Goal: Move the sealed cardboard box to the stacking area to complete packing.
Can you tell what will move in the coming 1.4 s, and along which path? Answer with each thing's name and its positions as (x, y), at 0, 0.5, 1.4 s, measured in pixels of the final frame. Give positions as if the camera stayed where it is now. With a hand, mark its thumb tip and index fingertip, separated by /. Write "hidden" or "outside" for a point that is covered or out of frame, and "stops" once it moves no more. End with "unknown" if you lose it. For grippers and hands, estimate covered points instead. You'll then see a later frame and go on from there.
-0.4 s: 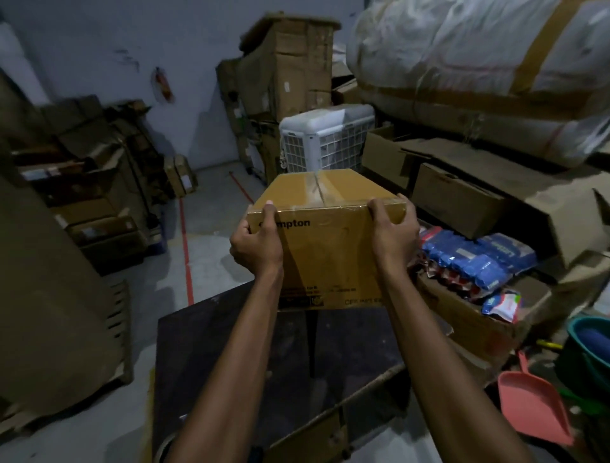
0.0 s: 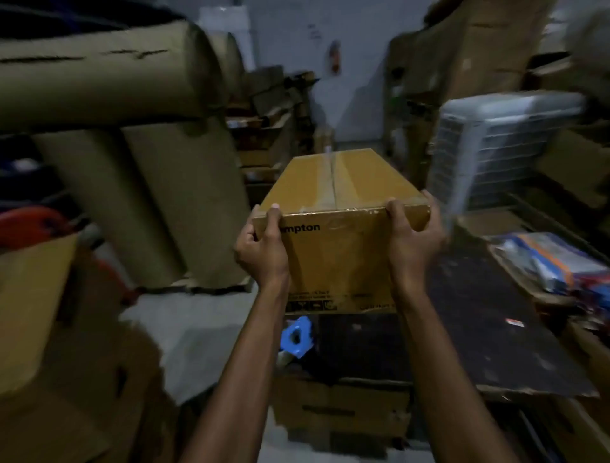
sealed Crompton cardboard box: (337, 232) (85, 345) outside
left hand: (267, 211)/(270, 231) outside outside
right hand: (387, 199)/(416, 189) (165, 293)/(216, 252) outside

